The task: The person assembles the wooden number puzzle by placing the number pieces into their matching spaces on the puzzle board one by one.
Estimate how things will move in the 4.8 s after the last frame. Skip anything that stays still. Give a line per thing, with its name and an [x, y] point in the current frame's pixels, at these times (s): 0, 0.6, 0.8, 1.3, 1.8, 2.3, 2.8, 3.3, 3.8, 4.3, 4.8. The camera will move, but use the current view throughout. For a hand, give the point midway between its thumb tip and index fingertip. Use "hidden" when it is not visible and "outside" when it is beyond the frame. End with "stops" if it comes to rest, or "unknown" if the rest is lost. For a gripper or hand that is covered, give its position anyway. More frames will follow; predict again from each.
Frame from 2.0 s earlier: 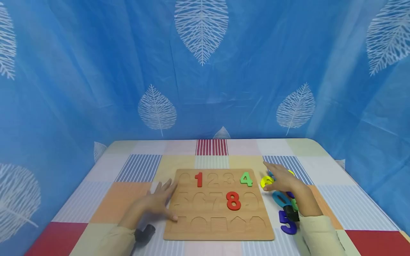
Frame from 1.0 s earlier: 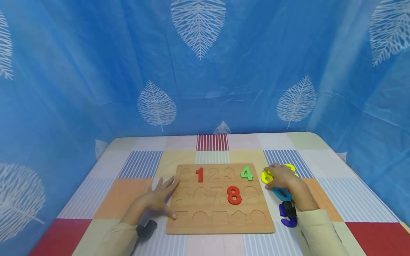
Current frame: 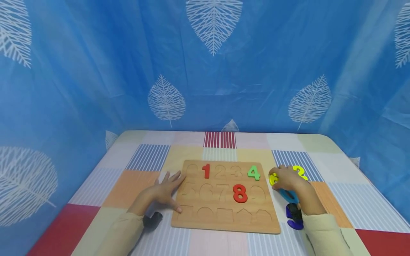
yellow number 6 piece: [275, 179] [272, 173] [268, 171] [252, 174] [233, 176] [219, 181] [209, 189] stops
right hand: [273, 183] [270, 175] [266, 174] [248, 175] [231, 176] [216, 181] [207, 191] [203, 195] [205, 196] [206, 195] [211, 193]

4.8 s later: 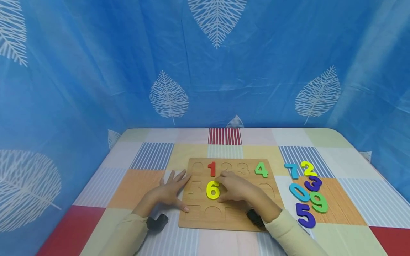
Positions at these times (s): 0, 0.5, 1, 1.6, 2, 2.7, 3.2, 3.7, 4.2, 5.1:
light blue number 0 piece: [299, 192] [299, 192] [299, 192] [299, 192] [298, 190] [298, 190] [292, 188] [290, 189] [271, 177] [196, 160]
right hand: [218, 193] [228, 190] [252, 171] [285, 180] [297, 192] [293, 186] [287, 184] [288, 193] [270, 178] [196, 162]

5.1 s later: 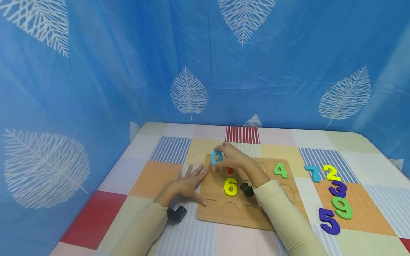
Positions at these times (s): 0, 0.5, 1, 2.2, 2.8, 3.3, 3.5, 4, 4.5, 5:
yellow number 2 piece: [331, 173] [331, 173] [331, 173] [331, 173] [331, 173] [331, 173] [331, 171] [331, 171] [315, 165] [285, 160]
right hand: [216, 159] [212, 162] [212, 166] [215, 163] [273, 155] [327, 170] [331, 173] [332, 174] [314, 166] [285, 161]

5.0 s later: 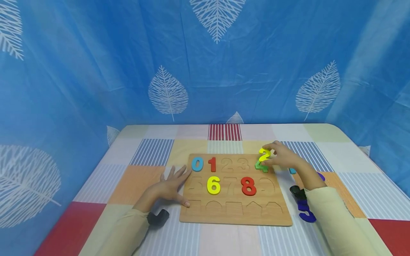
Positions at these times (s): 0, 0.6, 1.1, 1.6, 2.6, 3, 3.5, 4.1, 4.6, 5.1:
yellow number 2 piece: [265, 155] [228, 161] stops
purple number 3 piece: [321, 178] [321, 178] [321, 178] [321, 178] [321, 178] [315, 177] [315, 177] [314, 176] [304, 171] [282, 160]
right hand: [264, 156] [227, 164] [225, 167] [231, 166] [305, 169] [315, 177] [317, 177] [316, 180] [304, 172] [281, 161]

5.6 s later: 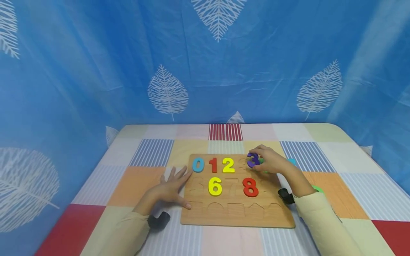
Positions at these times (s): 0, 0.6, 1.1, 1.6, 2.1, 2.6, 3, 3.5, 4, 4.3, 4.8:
purple number 3 piece: [254, 160] [244, 162] stops
light blue number 7 piece: [292, 162] [292, 162] [292, 162] [292, 162] [292, 162] [291, 167] [292, 168] [289, 166] [264, 166] [249, 172] [233, 181]
right hand: [254, 160] [244, 163] [245, 165] [255, 166] [282, 165] [289, 169] [293, 171] [287, 168] [263, 168] [246, 173] [230, 184]

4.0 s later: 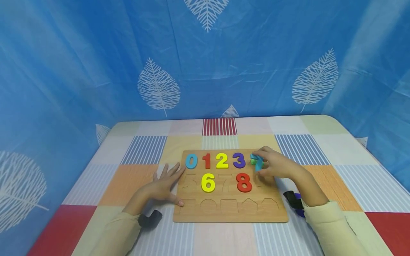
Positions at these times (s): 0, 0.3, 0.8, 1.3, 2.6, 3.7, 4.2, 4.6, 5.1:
light blue number 7 piece: [257, 161] [240, 168] [224, 178] [223, 180] [222, 183] stops
purple number 5 piece: [300, 206] [300, 206] [300, 206] [300, 206] [301, 200] [244, 174] [194, 175] [188, 185] [188, 184]
right hand: [257, 163] [240, 169] [223, 181] [222, 183] [288, 198] [242, 175] [192, 175] [185, 185] [186, 184]

